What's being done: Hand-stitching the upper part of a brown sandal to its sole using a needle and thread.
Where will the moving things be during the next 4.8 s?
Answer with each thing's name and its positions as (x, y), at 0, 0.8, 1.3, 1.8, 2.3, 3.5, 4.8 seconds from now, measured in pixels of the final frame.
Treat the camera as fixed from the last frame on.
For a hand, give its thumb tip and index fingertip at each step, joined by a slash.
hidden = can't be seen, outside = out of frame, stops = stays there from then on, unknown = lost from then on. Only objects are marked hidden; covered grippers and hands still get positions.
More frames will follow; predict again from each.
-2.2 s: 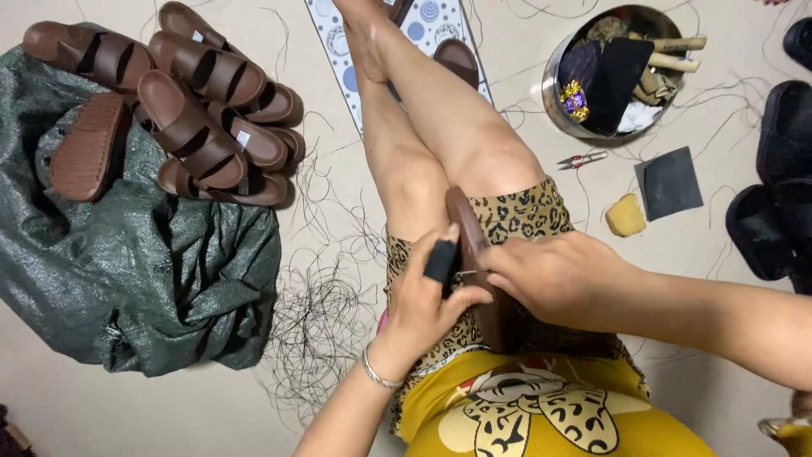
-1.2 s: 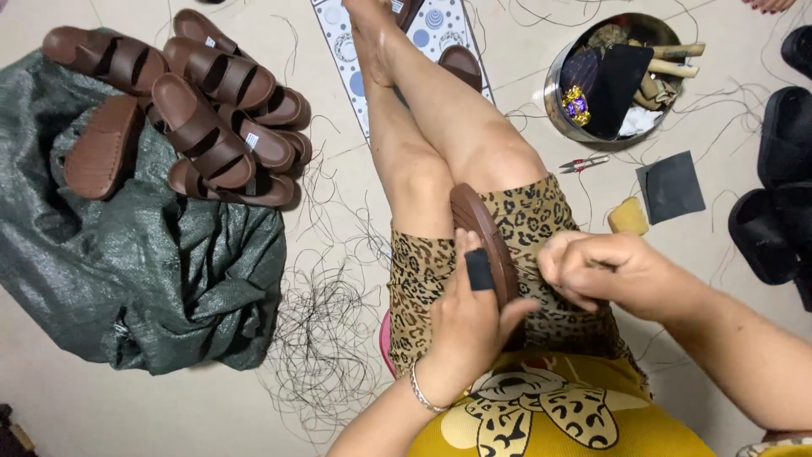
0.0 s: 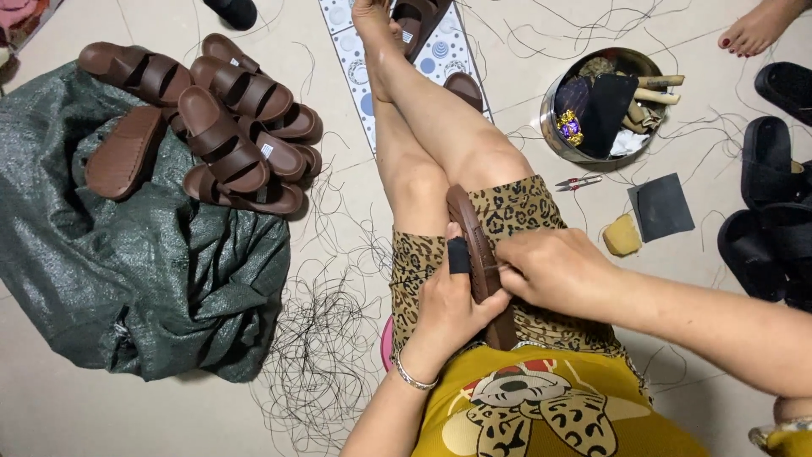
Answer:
stitching awl: (510, 264) hidden hidden (538, 249) hidden (532, 262) (577, 218)
left hand: (507, 294)/(447, 221) (403, 128)/(424, 130) (376, 202)/(368, 182) (488, 272)/(460, 192) (487, 265)/(460, 189) (468, 254)/(466, 233) (364, 199)/(363, 184)
right hand: (496, 268)/(511, 270) (542, 243)/(529, 279) (569, 212)/(540, 214) (561, 273)/(505, 250) (486, 249)/(479, 238) (556, 260)/(521, 235) (592, 242)/(520, 212)

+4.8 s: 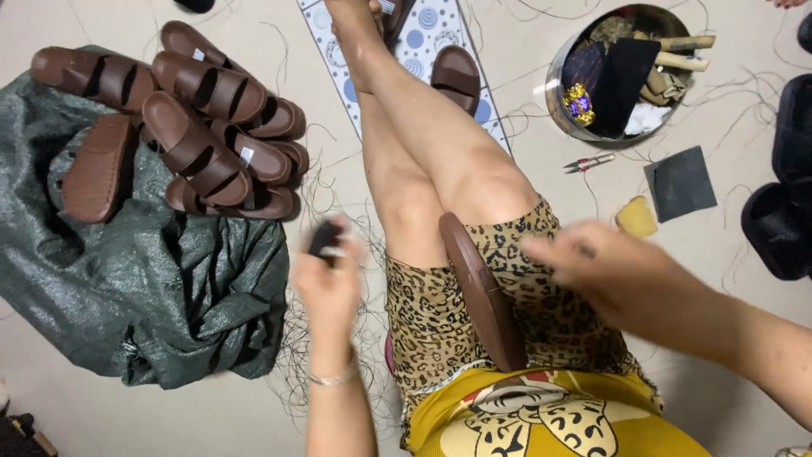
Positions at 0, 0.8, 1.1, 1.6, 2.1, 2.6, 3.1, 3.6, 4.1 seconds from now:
stitching awl: (584, 250) (525, 272) (501, 281) (637, 266) (526, 300) (529, 288) (531, 276) (534, 263) (539, 262)
dark stitching thread: hidden hidden hidden hidden (443, 271) (426, 253) (414, 240) hidden hidden
left hand: (345, 240)/(342, 222) (482, 297)/(452, 229) (444, 332)/(447, 307) (428, 289)/(423, 272) (440, 292)/(438, 273) (440, 289)/(470, 274) (338, 158)/(360, 161) (481, 298)/(452, 221) (488, 294)/(458, 222)
right hand: (600, 275)/(519, 245) (516, 278)/(489, 269) (501, 289)/(490, 260) (616, 296)/(568, 238) (540, 295)/(540, 297) (582, 267)/(575, 220) (537, 241)/(538, 280) (555, 283)/(506, 268) (574, 290)/(551, 287)

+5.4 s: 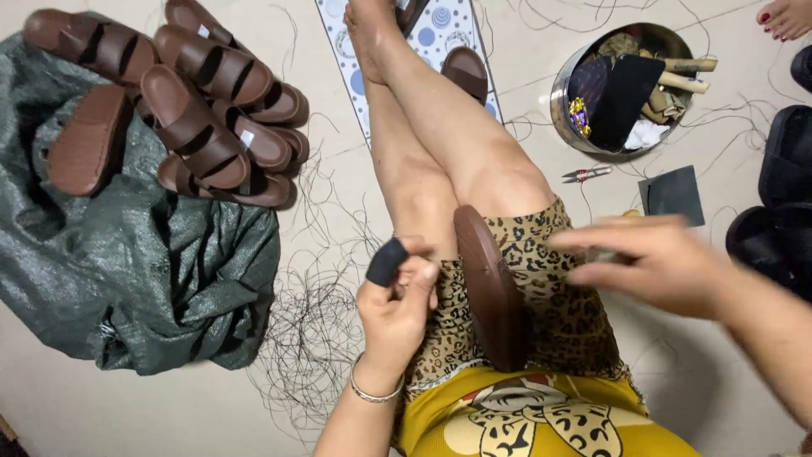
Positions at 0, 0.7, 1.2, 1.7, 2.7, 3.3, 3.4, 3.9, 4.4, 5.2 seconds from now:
brown sandal: (490, 288) (490, 288) (490, 288) (490, 288) (485, 283) (514, 283) (521, 294) (512, 285) (511, 277) (515, 278)
stitching awl: (609, 258) hidden hidden hidden hidden (635, 289) (645, 260) (589, 272) (593, 273) (552, 279)
dark stitching thread: hidden hidden hidden (419, 216) hidden hidden (438, 266) hidden hidden hidden
left hand: (432, 268)/(426, 249) (438, 302)/(437, 265) (473, 227)/(483, 221) (354, 139)/(370, 151) (521, 355)/(487, 347) (511, 332)/(479, 352) (488, 311)/(478, 291) (520, 319)/(506, 235) (526, 312)/(501, 230) (482, 347)/(484, 343)
right hand: (576, 280)/(552, 244) (548, 240)/(535, 226) (536, 289)/(524, 279) (571, 225)/(552, 240) (501, 336)/(492, 298) (591, 288)/(585, 241) (630, 274)/(624, 207) (589, 304)/(544, 278) (628, 290)/(550, 275) (552, 296)/(550, 265)

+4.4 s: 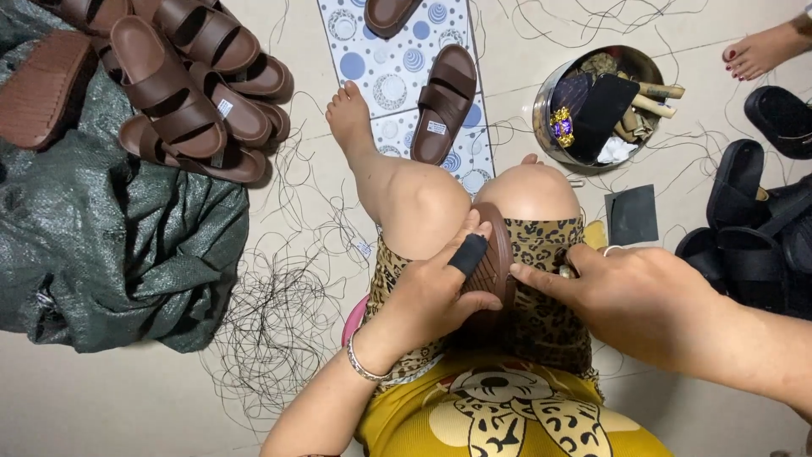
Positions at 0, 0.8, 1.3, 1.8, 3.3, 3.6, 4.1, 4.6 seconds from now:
stitching awl: (563, 272) (526, 275) (675, 283) (593, 286) (642, 223) (550, 286) (541, 281) (520, 278)
left hand: (498, 306)/(482, 223) (456, 333)/(458, 330) (440, 274)/(441, 258) (511, 304)/(507, 326) (215, 175)/(198, 200) (465, 285)/(451, 221) (490, 295)/(480, 218) (461, 284)/(461, 266)
right hand: (593, 290)/(524, 271) (524, 291)/(525, 261) (654, 306)/(616, 257) (557, 292)/(521, 289) (643, 231)/(629, 183) (546, 310)/(510, 281) (562, 317)/(507, 275) (505, 289)/(511, 270)

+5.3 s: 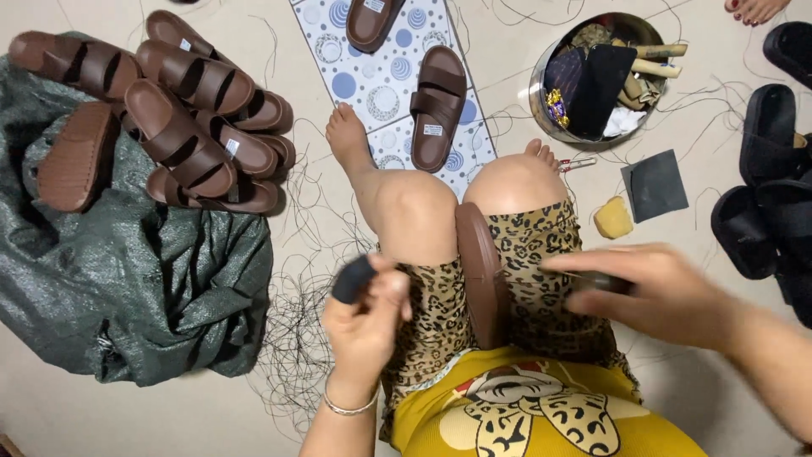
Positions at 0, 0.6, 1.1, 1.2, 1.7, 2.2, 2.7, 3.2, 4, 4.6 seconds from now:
stitching awl: (594, 281) (561, 288) (560, 285) (560, 284) (560, 281) (587, 252) (607, 232) (622, 216) (554, 307) (544, 304)
red-handled thread snips: (576, 164) (576, 164) (576, 164) (576, 164) (576, 164) (576, 164) (576, 178) (621, 155) (507, 291) (503, 288)
dark stitching thread: hidden hidden hidden hidden (414, 242) (474, 296) (474, 296) (442, 282) (387, 259) (389, 259)
left hand: (400, 285)/(393, 267) (458, 281)/(459, 263) (453, 295)/(486, 284) (441, 258)/(426, 297) (349, 141)/(372, 141) (282, 225)/(270, 247) (303, 234)/(301, 234) (547, 306)/(505, 225) (469, 302)/(473, 319) (478, 301)/(481, 313)
right hand: (573, 302)/(548, 267) (533, 275)/(515, 260) (569, 247)/(560, 219) (526, 311)/(510, 258) (526, 264)/(533, 300) (584, 191)/(580, 191) (583, 190)/(583, 183) (610, 189)/(615, 153) (506, 301)/(513, 278) (504, 298)/(511, 282)

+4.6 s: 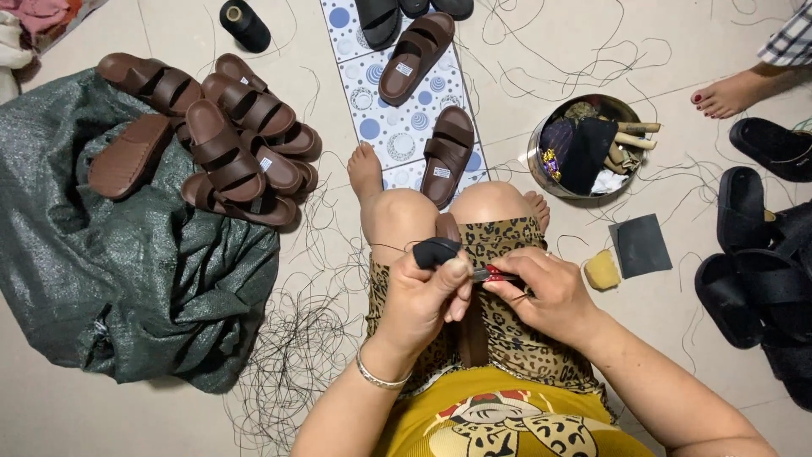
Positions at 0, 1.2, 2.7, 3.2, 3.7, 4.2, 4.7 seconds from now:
brown sandal: (468, 302) (468, 302) (453, 214) (454, 234) (455, 231) (450, 223) (458, 226)
stitching awl: (525, 289) (545, 278) (600, 298) (569, 299) (517, 300) (497, 302) (477, 303)
red-handled thread snips: (490, 273) (509, 266) (573, 265) (565, 258) stops
left hand: (466, 259)/(467, 272) (453, 294)/(447, 275) (469, 315)/(462, 311) (451, 334)/(438, 278) (471, 331)/(447, 261) (484, 319)/(450, 258) (389, 299)/(385, 296)
right hand: (490, 283)/(497, 269) (507, 276)/(507, 252) (579, 252)/(575, 248) (529, 307)/(500, 278) (516, 321)/(485, 307) (511, 304)/(492, 301) (481, 313)/(477, 294)

